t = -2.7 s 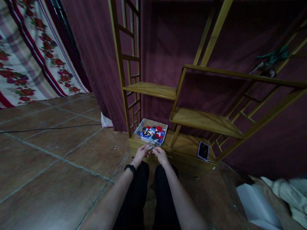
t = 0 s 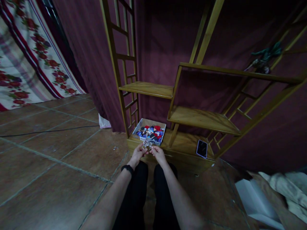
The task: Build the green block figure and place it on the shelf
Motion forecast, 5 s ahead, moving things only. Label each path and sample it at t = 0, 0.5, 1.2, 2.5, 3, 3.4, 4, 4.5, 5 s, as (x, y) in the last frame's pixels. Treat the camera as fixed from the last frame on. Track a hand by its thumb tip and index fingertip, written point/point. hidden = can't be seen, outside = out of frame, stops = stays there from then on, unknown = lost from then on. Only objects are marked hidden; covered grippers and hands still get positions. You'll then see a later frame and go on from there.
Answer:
left hand: (149, 150)/(146, 144) (149, 148)/(144, 146) (149, 149)/(148, 148) (147, 148)/(146, 147) (148, 147)/(146, 150) stops

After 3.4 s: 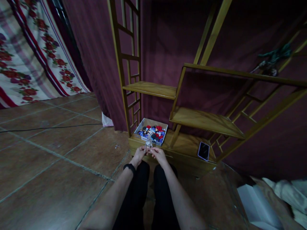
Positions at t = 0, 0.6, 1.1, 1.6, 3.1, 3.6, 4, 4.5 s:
right hand: (151, 150)/(149, 150) (154, 148)/(152, 149) (154, 148)/(154, 147) (154, 147)/(153, 146) (157, 146)/(156, 146) (156, 148)/(155, 146) stops

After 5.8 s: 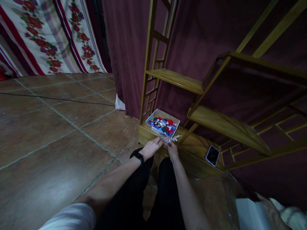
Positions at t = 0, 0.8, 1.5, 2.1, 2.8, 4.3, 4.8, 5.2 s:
left hand: (159, 145)/(164, 144) (160, 142)/(162, 142) (162, 144)/(161, 144) (164, 146)/(163, 144) (163, 143)/(160, 142) (162, 141)/(161, 142) (163, 142)/(161, 142) (163, 140)/(160, 136)

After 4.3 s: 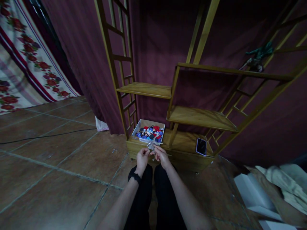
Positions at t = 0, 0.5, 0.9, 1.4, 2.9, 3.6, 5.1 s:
left hand: (151, 151)/(150, 151) (151, 151)/(150, 152) (150, 149)/(148, 146) (149, 150)/(149, 146) (146, 150)/(144, 146) (150, 150)/(146, 149) (152, 151)/(151, 147)
right hand: (156, 148)/(153, 146) (154, 149)/(153, 146) (152, 152)/(151, 148) (152, 152)/(152, 147) (151, 151)/(151, 152) (155, 150)/(153, 148) (155, 148)/(154, 149)

